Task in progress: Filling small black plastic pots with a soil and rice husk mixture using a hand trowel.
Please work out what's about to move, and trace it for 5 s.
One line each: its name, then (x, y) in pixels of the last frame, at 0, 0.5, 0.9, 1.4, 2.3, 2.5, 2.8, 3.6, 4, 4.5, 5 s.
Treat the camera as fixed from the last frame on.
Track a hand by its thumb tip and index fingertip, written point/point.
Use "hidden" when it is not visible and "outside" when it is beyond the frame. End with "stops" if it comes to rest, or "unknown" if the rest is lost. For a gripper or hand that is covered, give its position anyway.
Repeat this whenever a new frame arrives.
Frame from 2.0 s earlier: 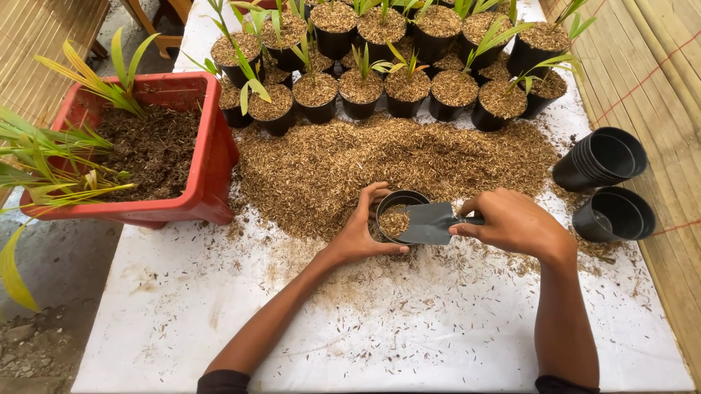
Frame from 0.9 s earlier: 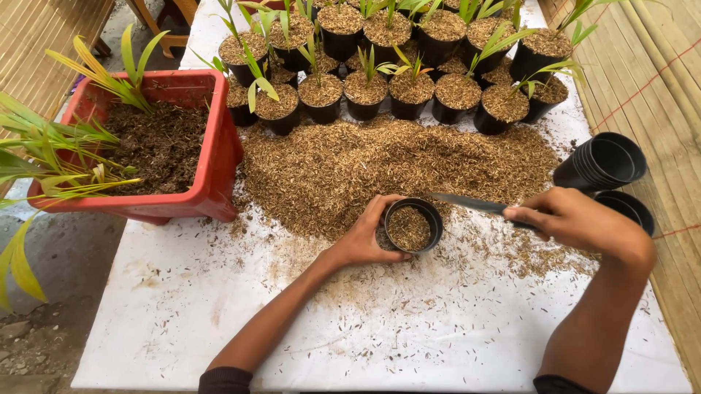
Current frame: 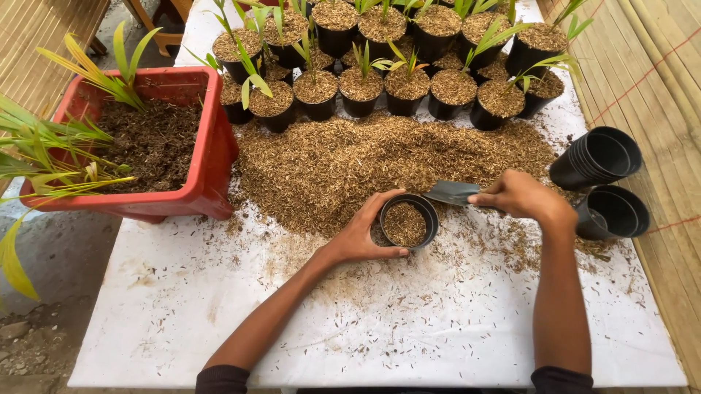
dark hand trowel: (464, 195) (450, 188) (488, 182) (448, 222) (477, 218) (490, 221) (451, 223) (438, 193) (437, 194) (434, 202) (435, 201)
left hand: (404, 256)/(403, 194) (404, 260)/(403, 194) (390, 239)/(402, 198) (397, 247)/(394, 199) (403, 254)/(398, 195) (400, 249)/(405, 193) (402, 251)/(401, 197) stops
right hand: (476, 205)/(482, 215) (453, 202)/(454, 197) (490, 199)/(487, 186) (464, 243)/(460, 225) (488, 238)/(486, 229) (498, 243)/(501, 238) (465, 244)/(472, 238) (445, 193)/(452, 176) (431, 197)/(440, 184) (438, 214)/(438, 196) (436, 211)/(434, 194)

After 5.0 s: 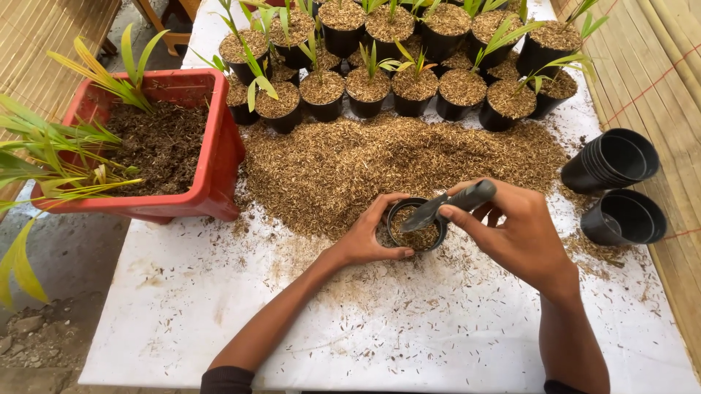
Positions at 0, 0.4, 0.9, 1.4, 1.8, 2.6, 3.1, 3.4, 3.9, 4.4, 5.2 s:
dark hand trowel: (442, 207) (441, 217) (444, 220) (440, 213) (446, 205) (452, 196) (433, 211) (439, 196) (427, 205) (425, 210) (416, 204)
right hand: (444, 217)/(442, 199) (445, 230)/(444, 213) (446, 227)/(448, 212) (441, 220)/(441, 205) (446, 204)/(448, 191) (444, 197)/(453, 181) (428, 218)/(436, 203) (433, 203)/(444, 185) (425, 207)/(433, 194) (422, 214)/(430, 200) (416, 208)/(423, 192)

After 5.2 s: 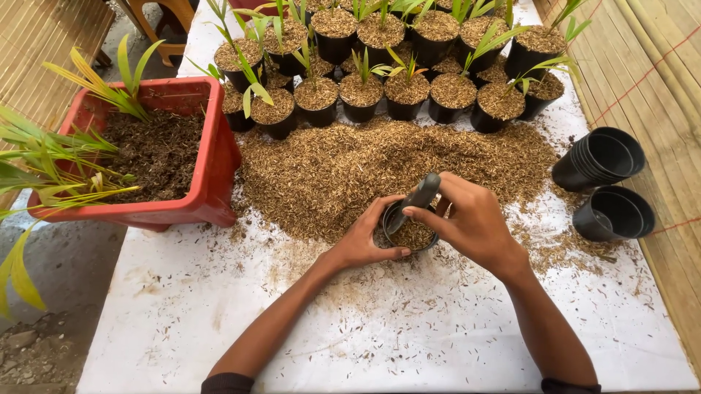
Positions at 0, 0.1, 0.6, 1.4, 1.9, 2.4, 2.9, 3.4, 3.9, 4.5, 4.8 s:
dark hand trowel: (412, 205) (418, 199) (429, 196) (427, 197) (425, 195) (425, 196) (426, 197) (416, 204) (415, 200) (414, 193) (401, 191)
left hand: (409, 259)/(404, 201) (409, 258)/(403, 201) (409, 258)/(403, 203) (409, 257)/(403, 202) (409, 257)/(404, 201) (407, 258)/(402, 202) (409, 257)/(404, 201) (409, 257)/(405, 201) (408, 259)/(404, 201) (400, 244)/(412, 197) (393, 242)/(406, 201)
right hand: (412, 208)/(418, 192) (414, 202)/(422, 185) (425, 205)/(431, 184) (431, 200)/(436, 177) (433, 193)/(440, 175) (431, 193)/(438, 175) (431, 195)/(434, 178) (419, 208)/(425, 199) (414, 202)/(422, 195) (411, 203)/(415, 192) (399, 203)/(404, 192)

